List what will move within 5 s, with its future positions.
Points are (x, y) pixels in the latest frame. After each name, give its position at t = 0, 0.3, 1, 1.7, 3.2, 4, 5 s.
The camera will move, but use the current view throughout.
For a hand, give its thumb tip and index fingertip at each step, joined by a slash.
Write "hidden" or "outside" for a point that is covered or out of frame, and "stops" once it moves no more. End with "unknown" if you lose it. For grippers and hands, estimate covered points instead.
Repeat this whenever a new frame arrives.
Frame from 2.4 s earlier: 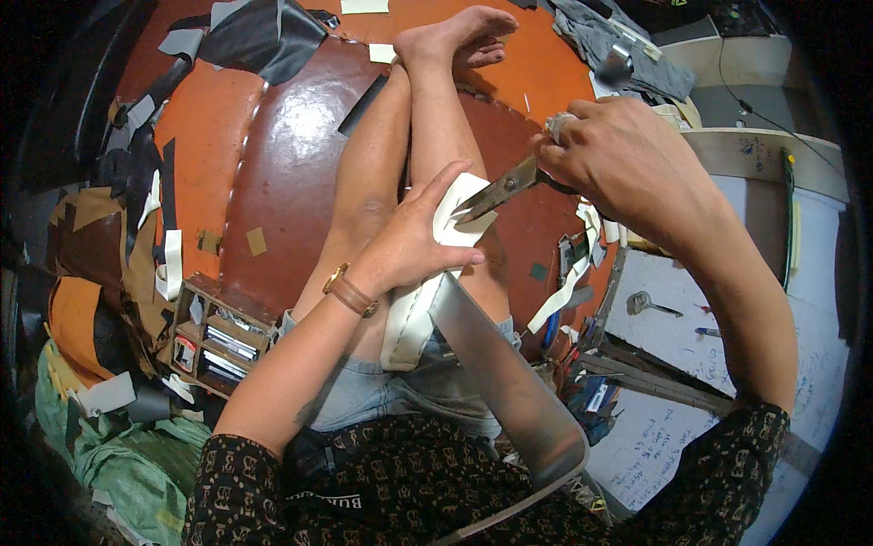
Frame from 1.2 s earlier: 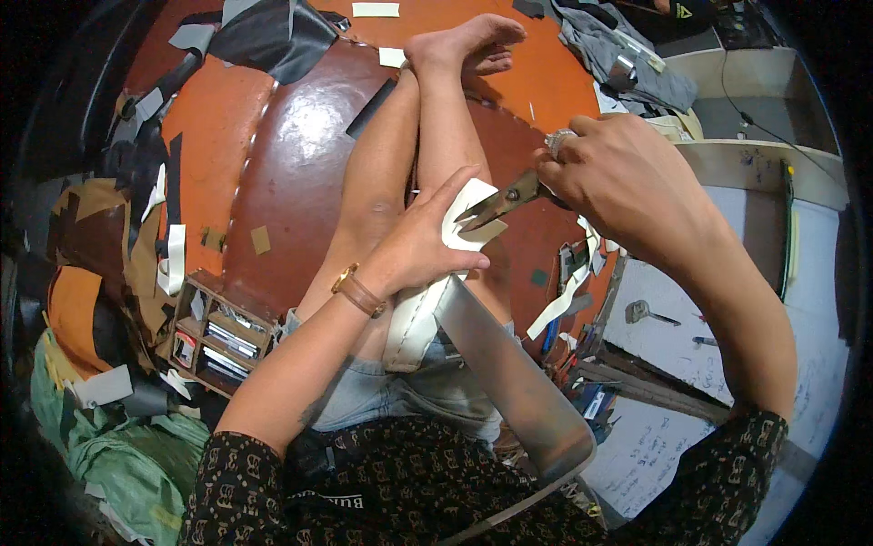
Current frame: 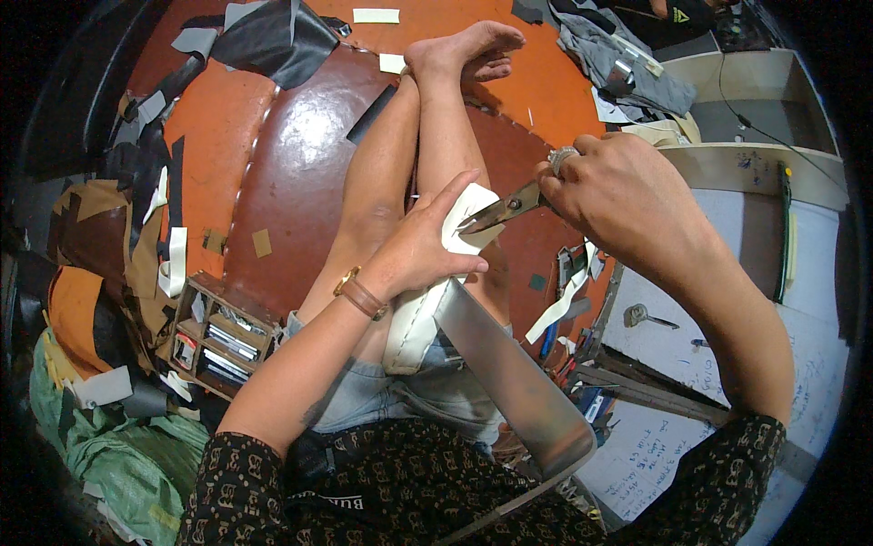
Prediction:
large metal scissors: (518, 203) (519, 206) (520, 211) (581, 346) (580, 295) (518, 228) (510, 211)
left hand: (483, 270)/(472, 170) (483, 270)/(472, 170) (481, 269)/(471, 168) (461, 237)/(451, 178) (415, 222)/(416, 212) (421, 213)/(413, 222) (427, 210)/(419, 222)
right hand: (572, 195)/(562, 174) (576, 201)/(559, 175) (579, 213)/(566, 184) (556, 422)/(504, 309) (511, 355)/(497, 274) (548, 240)/(548, 226) (537, 204)/(545, 198)

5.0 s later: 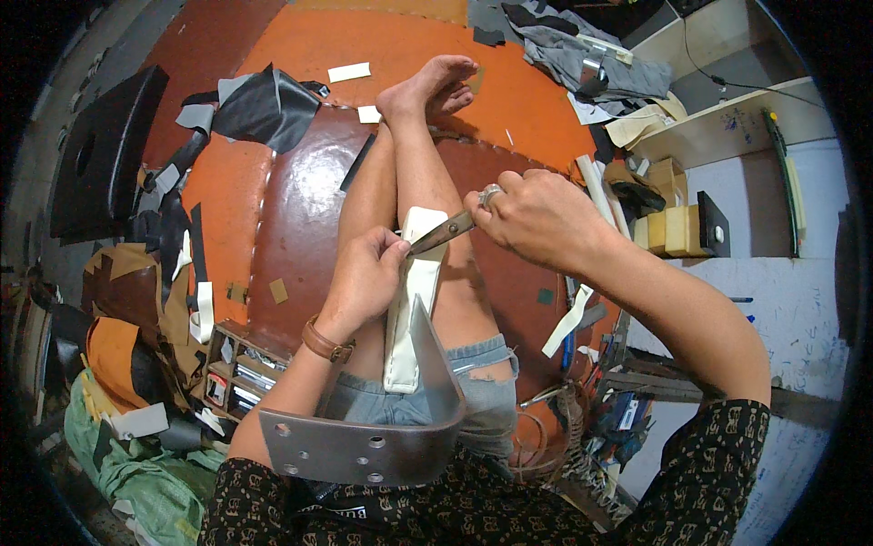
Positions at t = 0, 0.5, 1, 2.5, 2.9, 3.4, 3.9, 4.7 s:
white padded armrest with metal bracket: (413, 300) (411, 299) (413, 307) (463, 339) (468, 333) (468, 327) stops
large metal scissors: (456, 227) (503, 162) (508, 316) hidden hidden (528, 316) stops
left hand: (403, 242)/(401, 254) (399, 236)/(387, 211) (440, 282)/(407, 208) (508, 319)/(519, 246) (501, 314)/(511, 250) (484, 297)/(491, 243) (483, 291)/(485, 239) (477, 290)/(481, 242)
right hand: (493, 217)/(501, 210) (538, 195)/(539, 164) (502, 338)/(518, 319) (508, 304)/(511, 292) (509, 292)/(515, 269) (540, 269)/(541, 255) (471, 432)/(482, 420) (467, 408)/(470, 403)

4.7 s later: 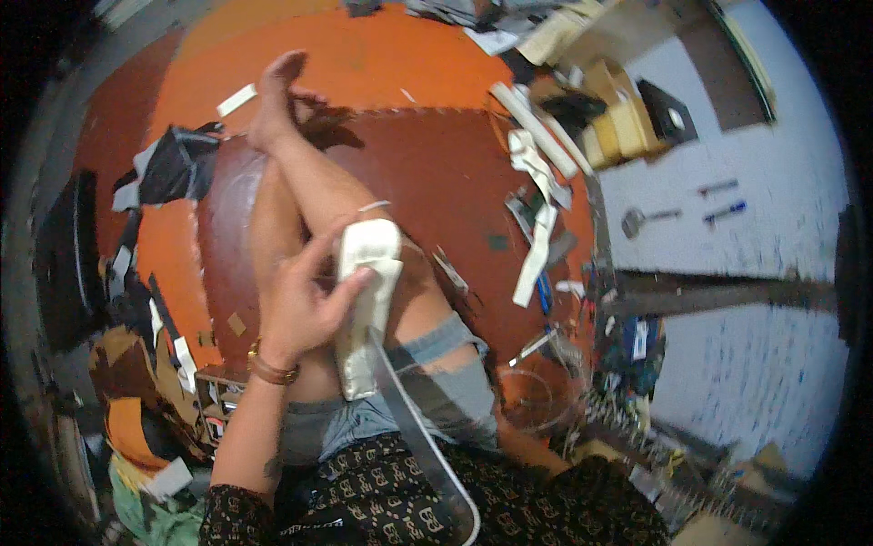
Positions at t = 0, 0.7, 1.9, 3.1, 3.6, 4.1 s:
yellow pneumatic staple gun: hidden (491, 350) (475, 248) (397, 240) (397, 240) hidden
left hand: (365, 273)/(354, 221) (385, 271)/(362, 209) (384, 269)/(362, 207) (395, 297)/(367, 209) (392, 291)/(367, 207) (388, 279)/(369, 208)
right hand: (461, 380)/(464, 373) (483, 367)/(481, 309) (478, 280)/(495, 251) (393, 288)/(388, 252) (389, 283)/(380, 267) (386, 270)/(377, 254)

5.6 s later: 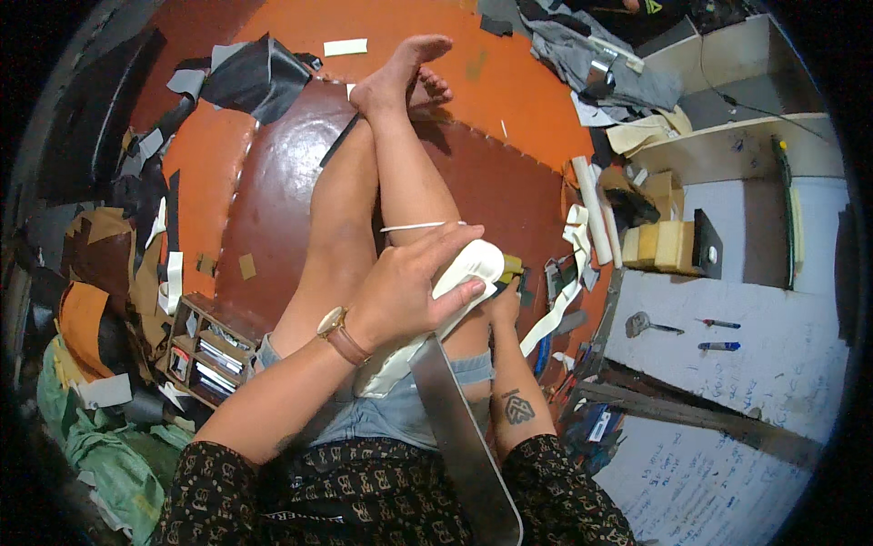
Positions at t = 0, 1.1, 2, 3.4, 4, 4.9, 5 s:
yellow pneumatic staple gun: (507, 269) (524, 355) (524, 357) (522, 361) (505, 366) (490, 371) (489, 371)
left hand: (479, 288)/(477, 231) (467, 290)/(484, 233) (459, 291)/(483, 234) (463, 307)/(487, 236) (457, 301)/(488, 233) stops
right hand: (482, 295)/(519, 277) (518, 374)/(524, 318) (510, 380)/(521, 324) (509, 391)/(523, 332) (499, 388)/(514, 332) (492, 391)/(507, 347) (491, 391)/(506, 346)

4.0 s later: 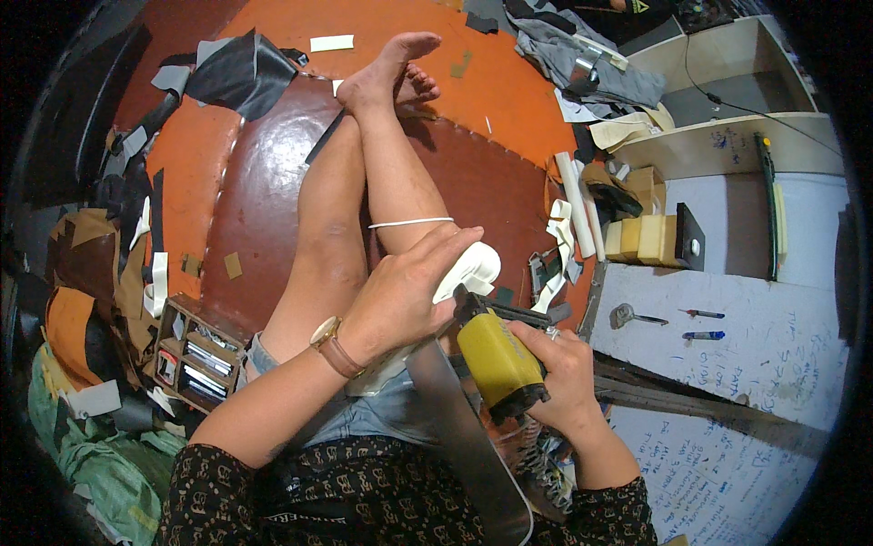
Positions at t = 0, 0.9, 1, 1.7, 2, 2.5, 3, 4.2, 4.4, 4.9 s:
white padded armrest with metal bracket: (420, 325) (420, 330) (419, 330) (419, 316) (420, 312) (430, 322) (381, 321) (405, 439) (397, 417) (406, 520)
yellow pneumatic staple gun: (498, 358) (482, 363) (481, 363) (512, 339) (471, 386) hidden hidden hidden hidden hidden
left hand: (448, 295)/(478, 227) (444, 298)/(468, 235) (444, 297)/(470, 233) (434, 263)/(449, 224) (408, 287)/(437, 227) (454, 480)/(507, 446) (323, 379)/(321, 314) (240, 499)/(220, 431) outside/(291, 541) outside
right hand: (492, 380)/(505, 324) (484, 383)/(498, 340) (484, 383)/(498, 338) (500, 369)/(521, 347) (457, 406)/(478, 391) (453, 338)/(458, 325) (458, 328)/(456, 331) (409, 312)/(460, 208) (369, 342)/(415, 232) (353, 449)/(402, 303)

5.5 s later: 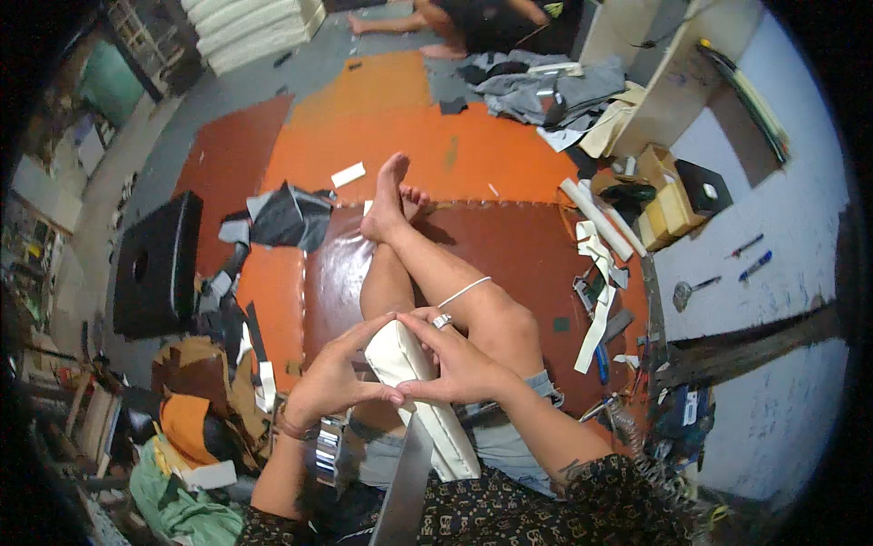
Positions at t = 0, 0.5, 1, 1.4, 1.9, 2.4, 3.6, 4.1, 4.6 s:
white padded armrest with metal bracket: (423, 399) (409, 387) (413, 385) (415, 386) (417, 387) (416, 386) (413, 388) stops
yellow pneumatic staple gun: hidden hidden hidden hidden hidden hidden (579, 298) (479, 356) (477, 353)
left hand: (406, 403)/(393, 317) (415, 375)/(397, 304) (421, 365)/(402, 306) (414, 357)/(402, 308) (404, 348)/(397, 313) stops
right hand: (405, 390)/(403, 314) (416, 367)/(411, 343) (417, 352)/(417, 341) (415, 341)/(405, 310) (409, 339)/(398, 306) (517, 310)/(518, 287) (578, 341)/(568, 303) (502, 368)/(458, 322) (500, 363)/(460, 323)

